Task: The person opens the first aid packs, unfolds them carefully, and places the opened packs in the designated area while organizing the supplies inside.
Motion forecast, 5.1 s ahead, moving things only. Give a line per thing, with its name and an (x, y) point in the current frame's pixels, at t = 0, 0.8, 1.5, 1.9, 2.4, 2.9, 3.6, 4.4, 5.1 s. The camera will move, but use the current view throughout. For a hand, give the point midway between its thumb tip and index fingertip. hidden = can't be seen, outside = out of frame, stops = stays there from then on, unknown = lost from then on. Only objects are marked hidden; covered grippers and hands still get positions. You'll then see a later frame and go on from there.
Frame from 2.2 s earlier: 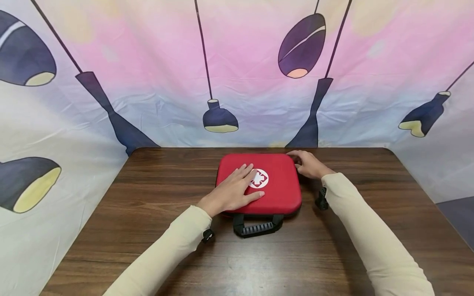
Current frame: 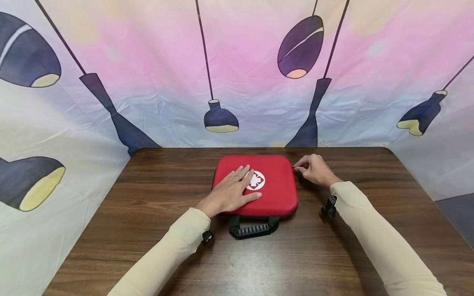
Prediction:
red first aid case: (256, 187) (257, 183) (257, 183) (256, 182) (256, 182) (257, 182) (256, 183) (246, 188) (250, 189)
right hand: (290, 168) (289, 164) (297, 180) (301, 194) (295, 211) (287, 215) (289, 213) (288, 183) (279, 168)

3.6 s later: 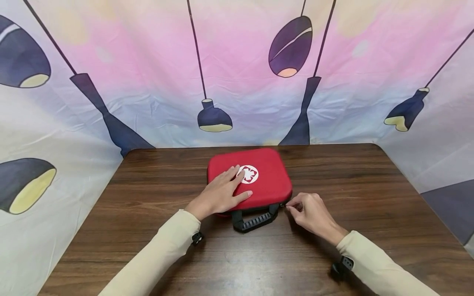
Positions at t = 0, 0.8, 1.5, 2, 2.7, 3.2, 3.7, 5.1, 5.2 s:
red first aid case: (250, 181) (240, 186) (244, 187) stops
left hand: (241, 184) (236, 193) (240, 196) (241, 194) unknown
right hand: (282, 209) (281, 180) (273, 165) (274, 168) (277, 179) (280, 185) (283, 199) (270, 227) (272, 225)

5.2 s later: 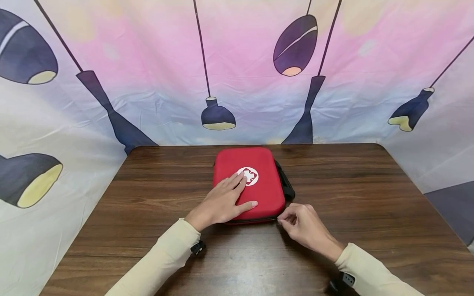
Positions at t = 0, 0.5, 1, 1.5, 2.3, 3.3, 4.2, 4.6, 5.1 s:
red first aid case: (248, 184) (246, 186) (243, 188) (244, 188) (245, 188) (245, 187) (244, 187) (241, 192) (245, 197)
right hand: (275, 223) (290, 202) (288, 184) (280, 170) (285, 183) (290, 211) (288, 210) (289, 189) (280, 171)

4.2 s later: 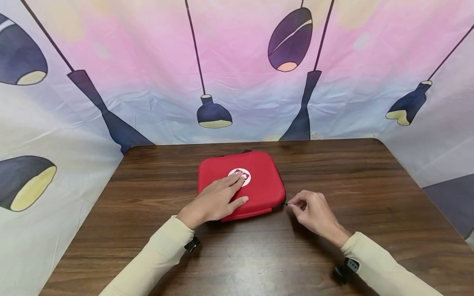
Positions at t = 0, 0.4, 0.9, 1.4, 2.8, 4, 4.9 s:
red first aid case: (241, 185) (238, 191) (242, 196) (248, 192) (247, 184) (248, 182) (249, 180)
left hand: (240, 190) (239, 195) (243, 199) (248, 196) (216, 193) (214, 202) (222, 188)
right hand: (285, 207) (287, 186) (277, 168) (273, 161) (274, 168) (270, 180) (257, 178)

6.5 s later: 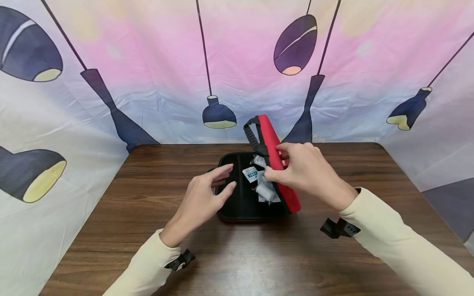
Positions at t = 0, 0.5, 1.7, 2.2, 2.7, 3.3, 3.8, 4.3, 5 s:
wrapped white gauze roll: (266, 192) (266, 192) (266, 192) (266, 192) (266, 192) (266, 192) (266, 192) (266, 192) (242, 189)
left hand: (229, 175) (205, 195) (186, 194) (185, 198) stops
right hand: (265, 161) (280, 159) (321, 172) (326, 190) (326, 198) (295, 186) (262, 189) (248, 190) (238, 190)

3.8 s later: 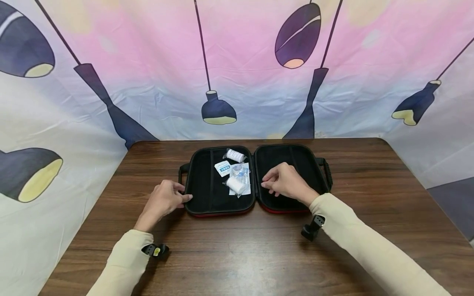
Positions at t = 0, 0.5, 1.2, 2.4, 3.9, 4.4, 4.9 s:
wrapped white gauze roll: (236, 185) (236, 185) (234, 185) (246, 181) (302, 160) (298, 160) (295, 161)
right hand: (257, 185) (244, 186) (233, 186) (245, 185) (301, 163) (296, 162) (292, 165)

